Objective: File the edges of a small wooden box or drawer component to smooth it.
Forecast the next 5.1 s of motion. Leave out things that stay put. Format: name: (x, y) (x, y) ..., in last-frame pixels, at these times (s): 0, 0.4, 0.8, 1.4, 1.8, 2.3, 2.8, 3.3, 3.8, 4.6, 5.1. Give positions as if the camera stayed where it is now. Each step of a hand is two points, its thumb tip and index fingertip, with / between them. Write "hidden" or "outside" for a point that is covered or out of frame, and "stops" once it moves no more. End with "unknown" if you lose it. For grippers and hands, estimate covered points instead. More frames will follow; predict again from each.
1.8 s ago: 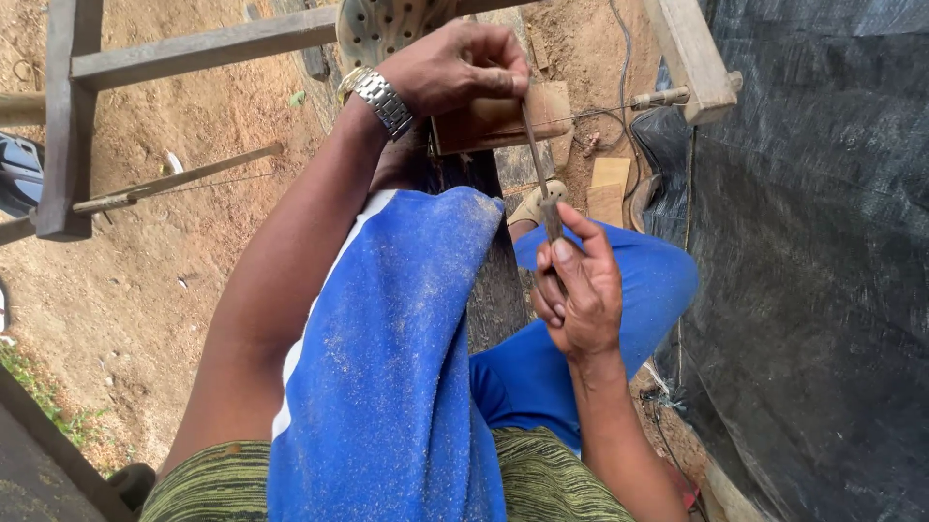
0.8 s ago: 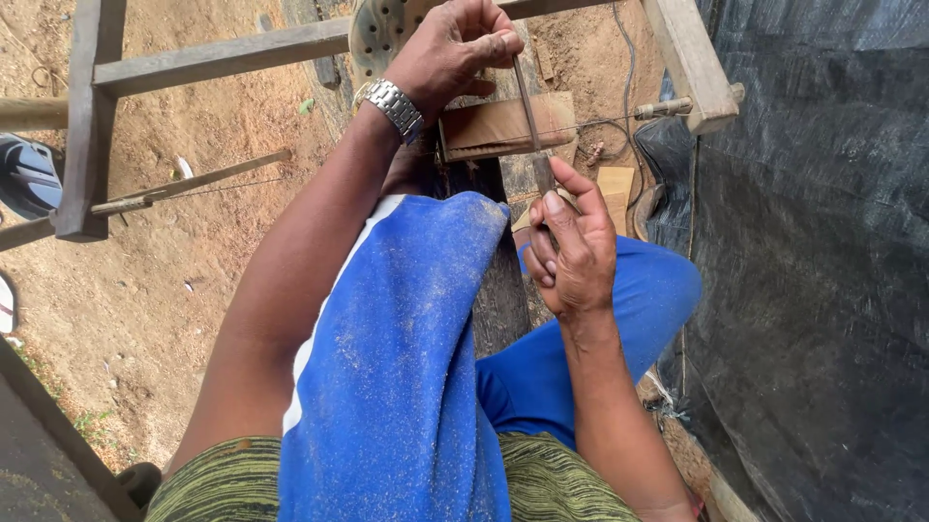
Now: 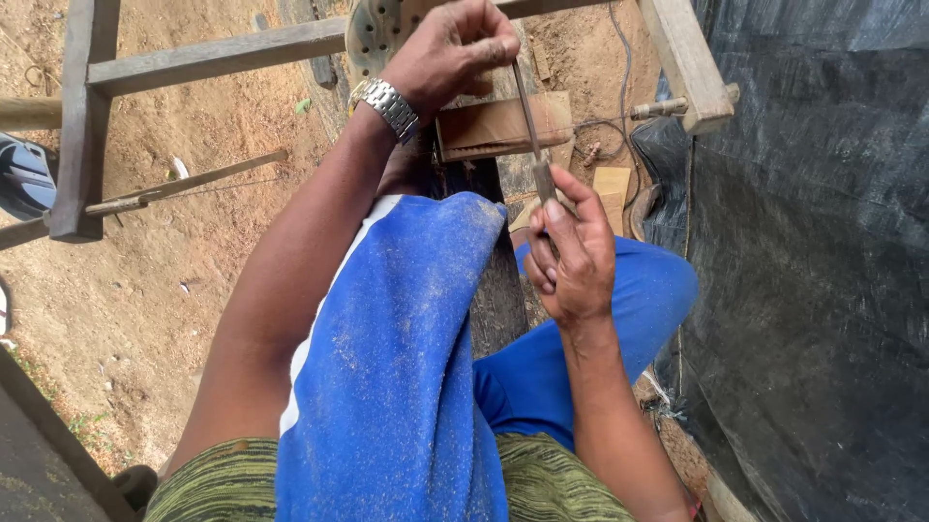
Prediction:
thin metal file with wooden handle: (534, 142) (539, 176) (542, 167) (533, 138) (540, 185) (541, 180) (537, 149) (533, 202) (530, 156) (532, 174) (523, 143)
left hand: (515, 41)/(507, 47) (521, 85)/(517, 82) (521, 69)/(518, 69) (515, 37)/(507, 46) (525, 97)/(516, 95) (521, 86)/(516, 82) (519, 51)/(509, 50) (518, 120)/(510, 111) (509, 61)/(501, 57) (514, 81)/(511, 75) (508, 48)/(500, 51)
right hand: (555, 209)/(555, 172) (558, 241)/(560, 205) (560, 231)/(563, 195) (553, 201)/(556, 165) (561, 251)/(562, 215) (563, 245)/(562, 207) (556, 214)/(559, 177) (550, 265)/(552, 230) (551, 221)/(551, 184) (551, 239)/(554, 202) (541, 206)/(546, 170)

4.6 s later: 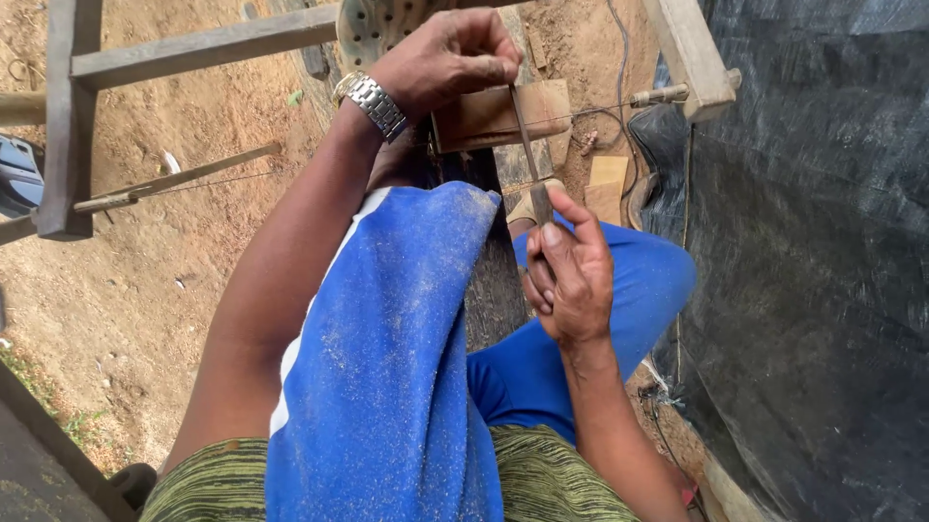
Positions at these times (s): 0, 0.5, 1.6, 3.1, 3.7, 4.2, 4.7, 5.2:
thin metal file with wooden handle: (531, 165) (522, 133) (529, 186) (526, 165) (531, 177) (531, 171) (529, 138) (526, 147)
left hand: (512, 70)/(508, 64) (505, 36)/(497, 39) (512, 98)/(508, 93) (509, 69)/(507, 68) (512, 85)/(511, 85) (509, 74)/(511, 68) (510, 40)/(503, 43) (509, 51)/(502, 55)
right hand: (551, 231)/(554, 194) (541, 198)/(545, 162) (550, 252)/(550, 215) (545, 229)/(548, 191) (551, 242)/(551, 206) (552, 237)/(554, 199) (550, 204)/(551, 167) (545, 212)/(546, 175)

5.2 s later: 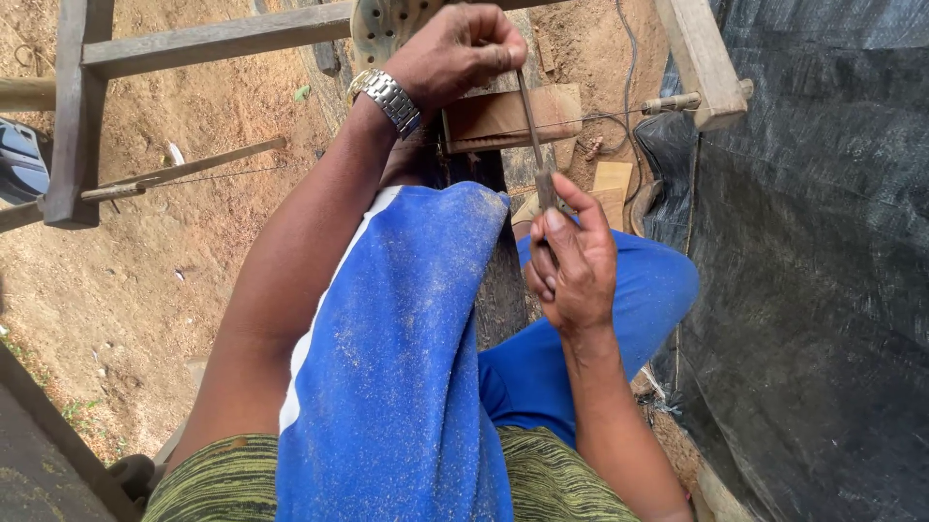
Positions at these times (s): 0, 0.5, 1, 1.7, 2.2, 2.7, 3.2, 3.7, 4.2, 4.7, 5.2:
thin metal file with wooden handle: (537, 151) (538, 168) (541, 176) (538, 176) (541, 155) (536, 136) (534, 196) (530, 163) (524, 137) (530, 176) (535, 188)
left hand: (523, 54)/(515, 58) (523, 76)/(520, 76) (524, 81)/(524, 80) (524, 82)/(523, 81) (522, 58)/(517, 59) (521, 34)/(515, 43) (519, 108)/(518, 105) (515, 69)/(510, 64) (511, 37)/(503, 39) (513, 83)/(512, 81) (519, 96)/(518, 93)
right hand: (554, 216)/(556, 179) (559, 236)/(560, 199) (558, 242)/(561, 204) (558, 243)/(559, 205) (559, 221)/(561, 183) (554, 202)/(555, 165) (550, 261)/(553, 225) (549, 230)/(553, 192) (541, 203)/(545, 165) (547, 242)/(551, 207) (554, 254)/(556, 218)

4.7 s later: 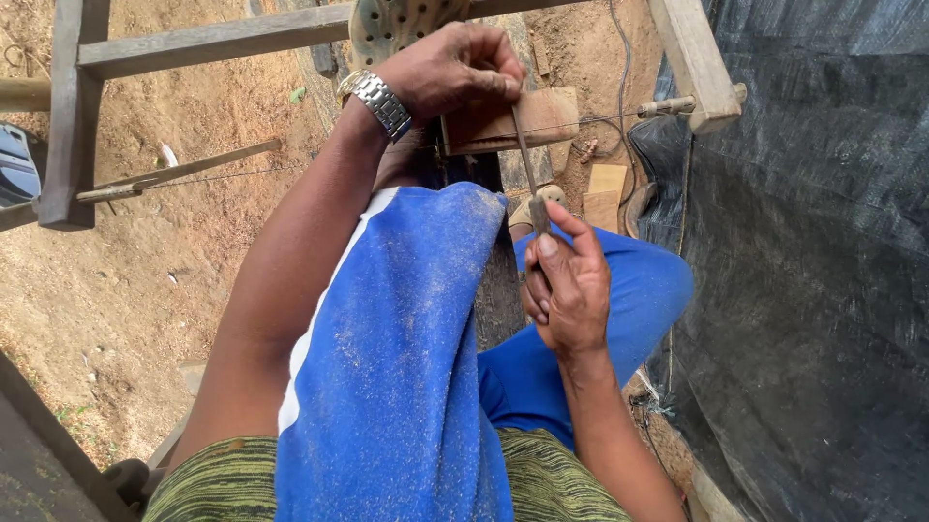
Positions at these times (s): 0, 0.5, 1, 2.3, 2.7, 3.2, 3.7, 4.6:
thin metal file with wooden handle: (530, 177) (535, 189) (534, 147) (530, 149) (534, 192) (534, 178) (529, 138) (535, 180)
left hand: (513, 86)/(512, 83) (519, 98)/(518, 95) (518, 49)/(510, 50) (518, 53)/(509, 52) (524, 105)/(520, 101) (517, 83)/(516, 80) (517, 39)/(512, 44) (519, 85)/(518, 83)
right hand: (547, 242)/(550, 208) (553, 255)/(556, 219) (554, 214)/(554, 175) (544, 215)/(550, 177) (550, 258)/(554, 220) (550, 245)/(553, 207) (543, 205)/(549, 167) (551, 247)/(555, 209)

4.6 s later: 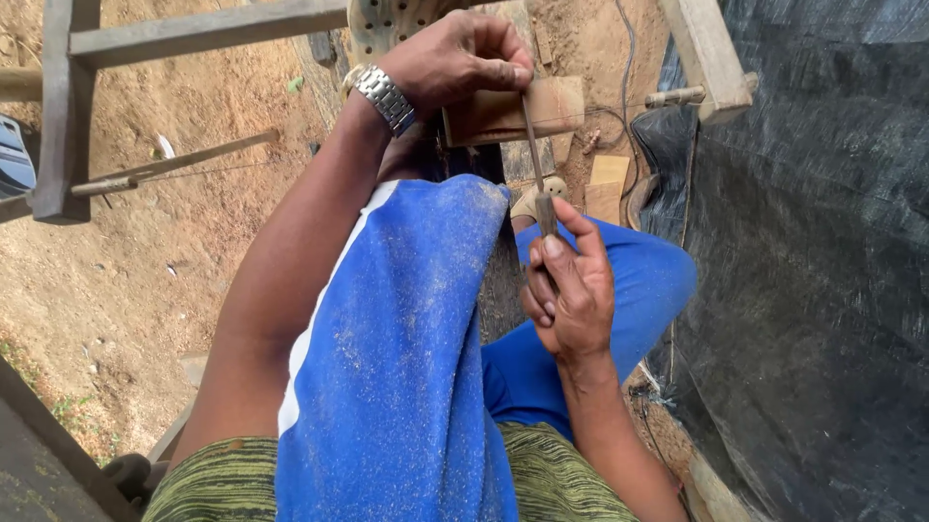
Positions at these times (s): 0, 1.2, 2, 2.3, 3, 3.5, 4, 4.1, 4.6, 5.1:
thin metal file with wooden handle: (539, 174) (531, 123) (538, 146) (537, 171) (536, 176) (539, 178) (534, 132) (537, 156) (534, 130) (537, 156)
left hand: (523, 76)/(521, 74) (517, 19)/(511, 28) (520, 44)/(519, 47) (525, 75)/(524, 77) (521, 85)/(517, 81) (522, 85)/(517, 80) (521, 32)/(511, 34) (524, 57)/(518, 53) (522, 24)/(514, 32) (524, 59)/(518, 58)
right hand: (555, 243)/(558, 204) (546, 192)/(552, 151) (556, 215)/(561, 174) (552, 237)/(558, 198) (551, 244)/(556, 206) (557, 248)/(561, 209) (546, 201)/(552, 162) (552, 224)/(555, 184) (547, 197)/(552, 156) (549, 222)/(555, 182)

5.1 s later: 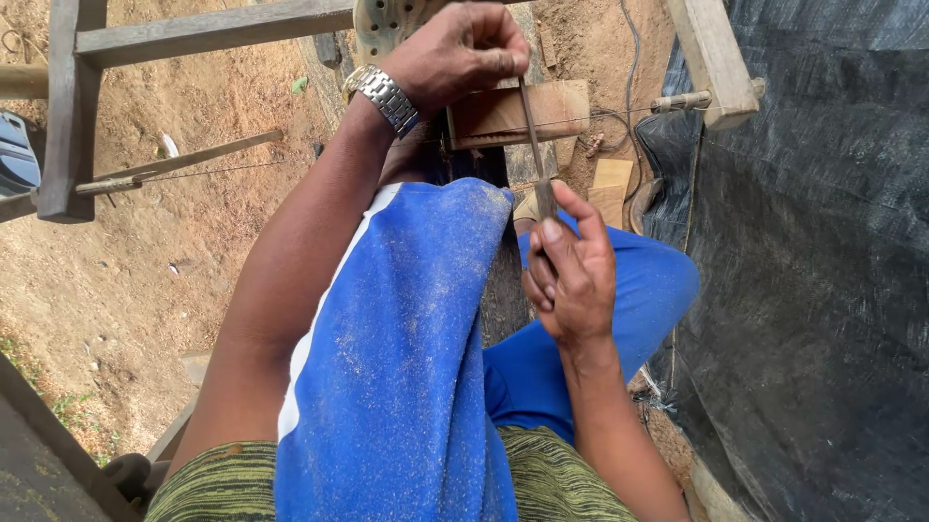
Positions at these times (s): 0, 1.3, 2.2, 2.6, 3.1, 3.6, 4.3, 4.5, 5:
thin metal file with wooden handle: (539, 160) (543, 170) (540, 128) (546, 171) (540, 164) (536, 194) (533, 183) (531, 185) (533, 177)
left hand: (526, 62)/(520, 61) (529, 74)/(524, 74) (524, 20)/(518, 29) (532, 74)/(525, 76) (526, 65)/(519, 63) (522, 102)/(517, 96) (521, 85)/(515, 80) (519, 91)/(516, 88) (521, 81)/(518, 71)
right hand: (551, 226)/(557, 186) (556, 238)/(563, 199) (556, 195)/(561, 154) (561, 238)/(563, 198) (551, 235)/(559, 193) (545, 262)/(554, 222) (545, 251)/(551, 211) (540, 253)/(549, 213) (545, 246)/(553, 205)

